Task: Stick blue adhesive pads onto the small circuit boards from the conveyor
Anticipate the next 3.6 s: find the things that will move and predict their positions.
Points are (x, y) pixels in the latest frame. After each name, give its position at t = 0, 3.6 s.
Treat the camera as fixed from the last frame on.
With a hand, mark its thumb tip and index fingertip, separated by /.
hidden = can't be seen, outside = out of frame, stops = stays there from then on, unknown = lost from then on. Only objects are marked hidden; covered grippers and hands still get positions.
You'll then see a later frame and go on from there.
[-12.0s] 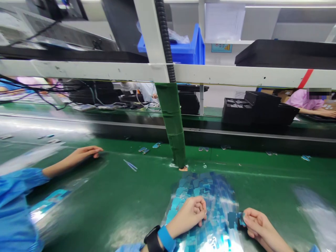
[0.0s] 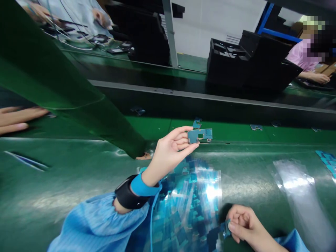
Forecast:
blue adhesive pad: (218, 234) (218, 225)
small blue circuit board: (200, 135) (185, 140)
right hand: (227, 227)/(229, 228) (229, 224)/(227, 218)

